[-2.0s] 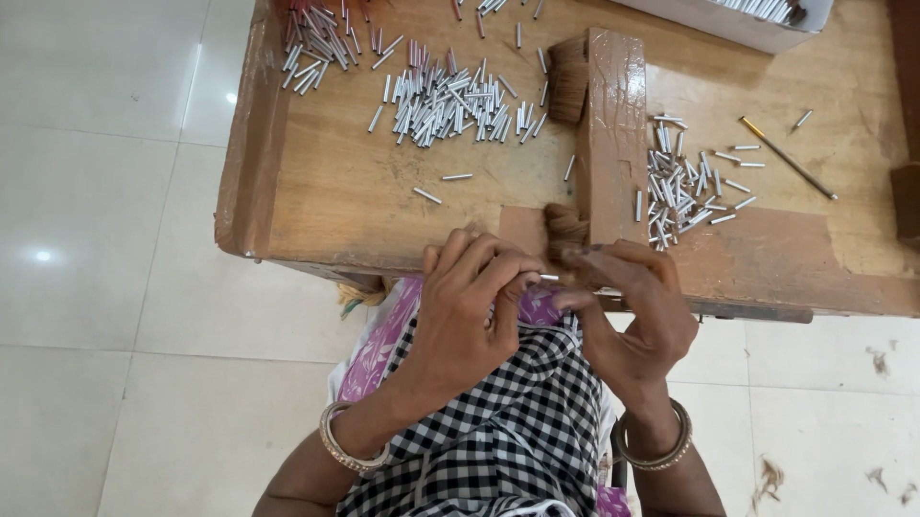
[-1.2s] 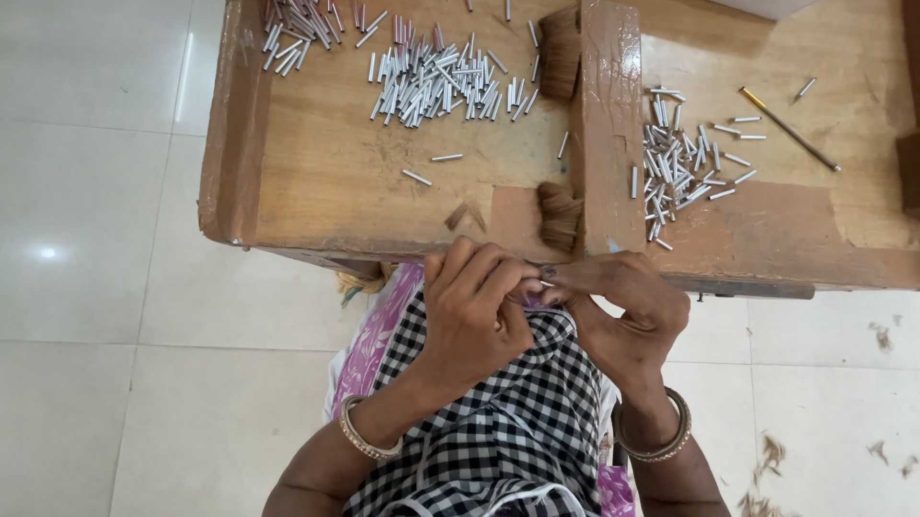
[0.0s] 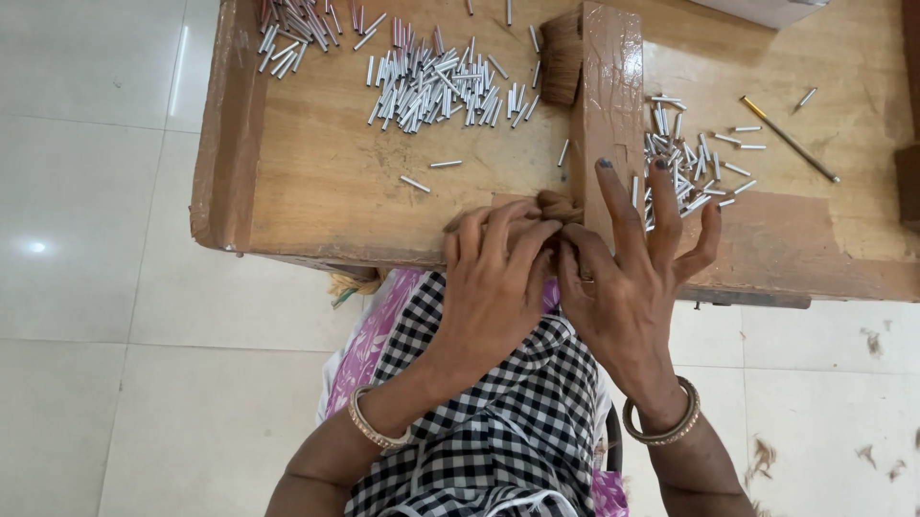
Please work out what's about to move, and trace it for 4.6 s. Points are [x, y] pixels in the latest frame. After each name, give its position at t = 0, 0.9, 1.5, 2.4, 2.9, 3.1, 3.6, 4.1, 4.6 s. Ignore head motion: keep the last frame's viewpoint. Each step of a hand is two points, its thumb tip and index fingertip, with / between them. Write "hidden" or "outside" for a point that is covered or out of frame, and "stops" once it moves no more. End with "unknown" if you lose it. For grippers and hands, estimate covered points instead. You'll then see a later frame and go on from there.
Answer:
small silver metal tube: [415, 184] [415, 184] [415, 184] [543, 288] [533, 276] [527, 274] [531, 278] [535, 282] [546, 296]
left hand: [543, 257]/[550, 218] [567, 282]/[567, 266] [539, 295]/[535, 285] [511, 290]/[512, 281] [506, 271]/[501, 268] [500, 270]/[498, 266] [506, 279]/[507, 269] [508, 286]/[517, 285] [513, 291]/[531, 292]
right hand: [562, 246]/[569, 239] [568, 300]/[610, 252] [566, 288]/[562, 282] [569, 283]/[563, 284] [540, 288]/[542, 265] [547, 282]/[532, 262] [540, 271]/[533, 274] [558, 283]/[553, 288] [569, 298]/[567, 292]

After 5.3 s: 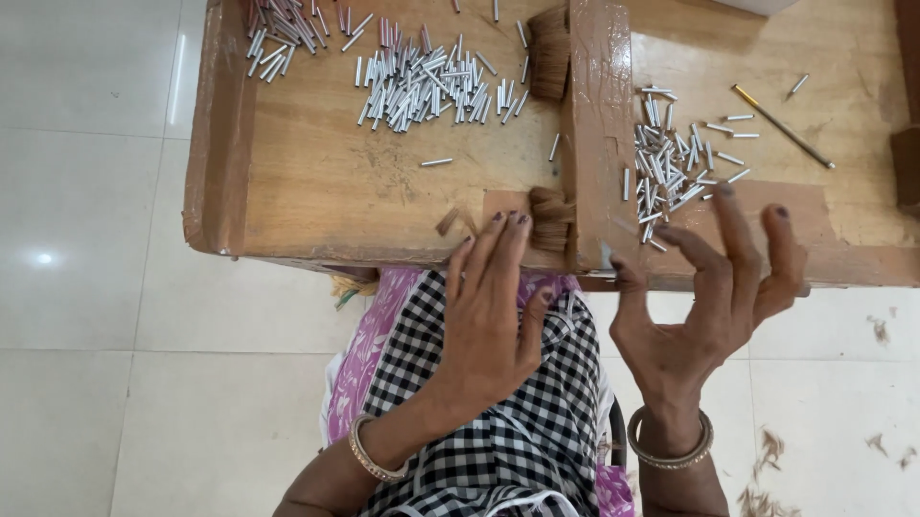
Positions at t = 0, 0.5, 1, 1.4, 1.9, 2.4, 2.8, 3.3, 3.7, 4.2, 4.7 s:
small silver metal tube: [436, 162] [436, 162] [436, 162] [436, 162] [436, 162] [497, 223] [552, 276] [544, 274] [536, 273] [529, 275] [522, 278]
left hand: [543, 290]/[529, 235] [542, 255]/[550, 216] [551, 250]/[549, 233] [576, 276]/[566, 253] [543, 281]/[556, 278] [475, 198]/[465, 174] [530, 274]/[535, 266] [517, 266]/[511, 263] [499, 273]/[503, 265] [501, 284]/[505, 276] [500, 281]/[501, 273]
right hand: [637, 250]/[641, 256] [568, 244]/[574, 239] [577, 265]/[584, 256] [585, 281]/[607, 270] [610, 264]/[597, 271] [594, 262]/[576, 255] [567, 272]/[576, 269] [580, 272]/[562, 267] [558, 283]/[543, 260] [545, 271]/[534, 274] [545, 274]/[534, 281]

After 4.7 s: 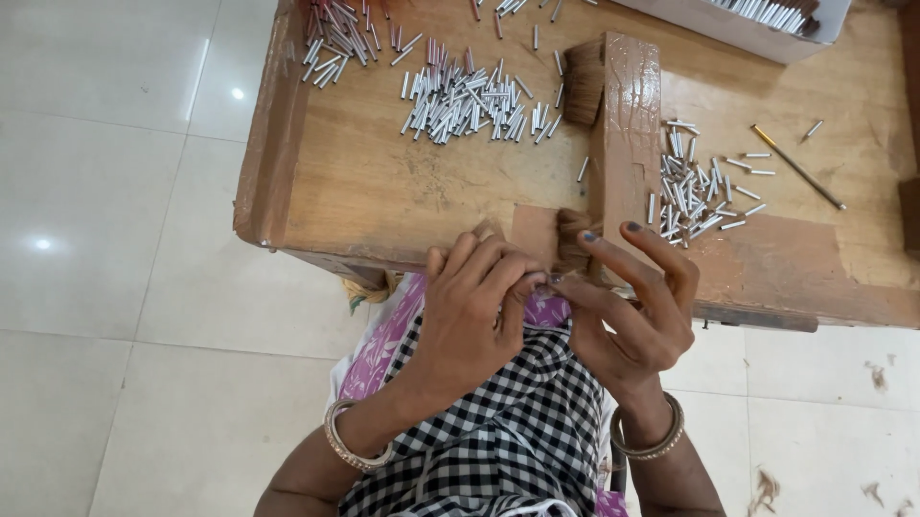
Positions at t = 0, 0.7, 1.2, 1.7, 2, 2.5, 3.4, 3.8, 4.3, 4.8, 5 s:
small silver metal tube: [548, 279] [561, 285] [560, 288] [570, 303] [577, 307] hidden hidden hidden hidden hidden hidden
small bundle of brown bristles: [574, 237] [574, 237] [574, 237] [574, 237] [574, 237] [577, 237] [590, 231] [592, 234] [590, 237] [583, 222] [586, 224]
left hand: [533, 277]/[534, 270] [538, 282]/[544, 282] [527, 280]/[541, 287] [536, 294]/[549, 301] [546, 296]/[555, 304] [558, 269]/[546, 194] [563, 201]/[592, 156] [565, 196]/[601, 157] [564, 210]/[596, 165] [574, 241]/[581, 210] [578, 238]/[576, 223]
right hand: [574, 274]/[565, 279] [586, 290]/[578, 271] [580, 289]/[588, 269] [576, 300]/[593, 284] [590, 300]/[592, 300] [598, 243]/[607, 228] [594, 240]/[596, 221] [598, 257]/[605, 221] [596, 246]/[600, 233] [594, 237]/[598, 228] [597, 236]/[599, 230]

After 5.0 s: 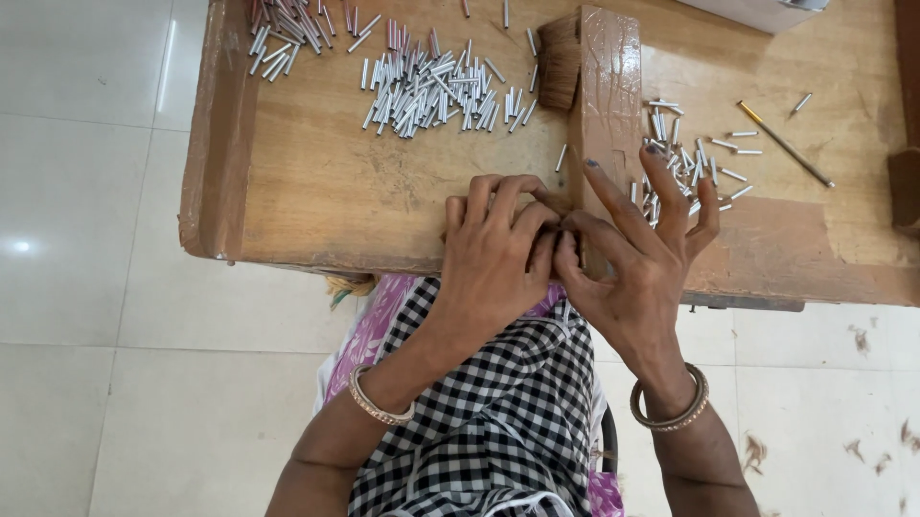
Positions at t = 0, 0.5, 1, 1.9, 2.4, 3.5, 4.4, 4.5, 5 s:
small silver metal tube: hidden hidden hidden [590, 220] [584, 295] hidden [539, 291] [538, 294] hidden
left hand: [549, 237]/[546, 221] [570, 267]/[566, 250] [570, 292]/[567, 283] [559, 214]/[564, 209] [557, 291]/[564, 270] [507, 276]/[513, 263] [506, 288]/[522, 284] [505, 287]/[520, 284] [515, 299]/[527, 303]
right hand: [568, 234]/[570, 228] [590, 268]/[605, 241] [610, 276]/[597, 272] [632, 268]/[644, 266] [614, 288]/[614, 286] [554, 278]/[541, 259] [562, 287]/[558, 283] [563, 293]/[555, 285] [569, 292]/[562, 302]

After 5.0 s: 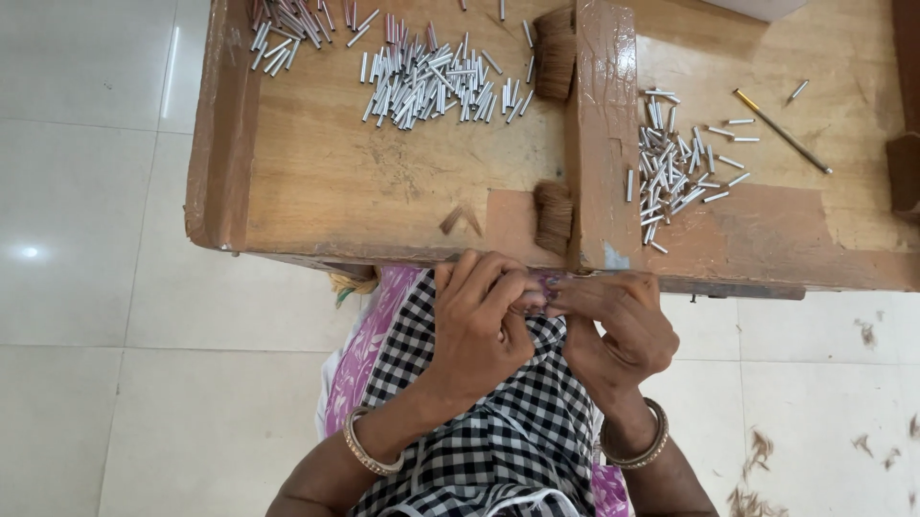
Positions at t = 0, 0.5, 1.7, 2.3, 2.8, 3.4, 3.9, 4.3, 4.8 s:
small silver metal tube: hidden hidden hidden hidden [453, 180] [537, 289] [523, 276] [513, 266] [504, 271]
left hand: [516, 295]/[528, 299] [546, 286]/[528, 214] [552, 274]/[556, 265] [460, 174]/[454, 153] [437, 185]/[432, 167] [517, 280]/[514, 271] [488, 270]/[496, 254] [484, 269]/[488, 254] [474, 281]/[484, 263]
right hand: [569, 288]/[562, 297] [578, 237]/[583, 226] [598, 258]/[589, 261] [590, 263]/[573, 257] [580, 265]/[573, 263] [575, 279]/[566, 282] [552, 277]/[536, 266] [543, 267]/[530, 236] [531, 276]/[547, 257]

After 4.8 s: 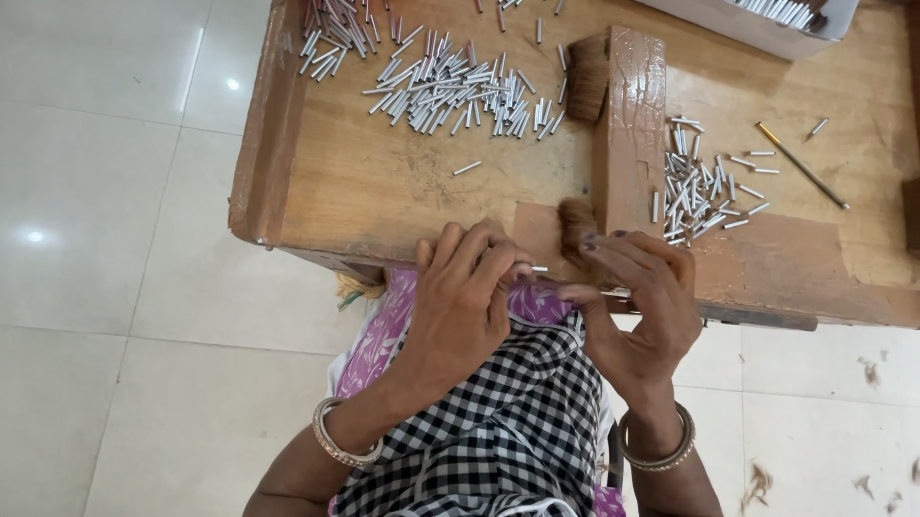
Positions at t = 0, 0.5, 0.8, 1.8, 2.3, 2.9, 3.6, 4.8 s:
small silver metal tube: [539, 269] [555, 285] [555, 287] [564, 296] [566, 301] [578, 316] hidden hidden
left hand: [508, 277]/[520, 260] [525, 286]/[537, 279] [521, 287]/[537, 287] [537, 300]/[547, 299] [538, 294]/[551, 288] [548, 302]/[559, 302] [563, 280]/[546, 217] [591, 273]/[590, 260]
right hand: [565, 275]/[584, 257] [582, 282]/[574, 271] [574, 288]/[574, 277] [584, 287]/[579, 291] [587, 298]/[588, 293] [600, 302]/[604, 295] [652, 247]/[680, 230] [593, 287]/[635, 247]

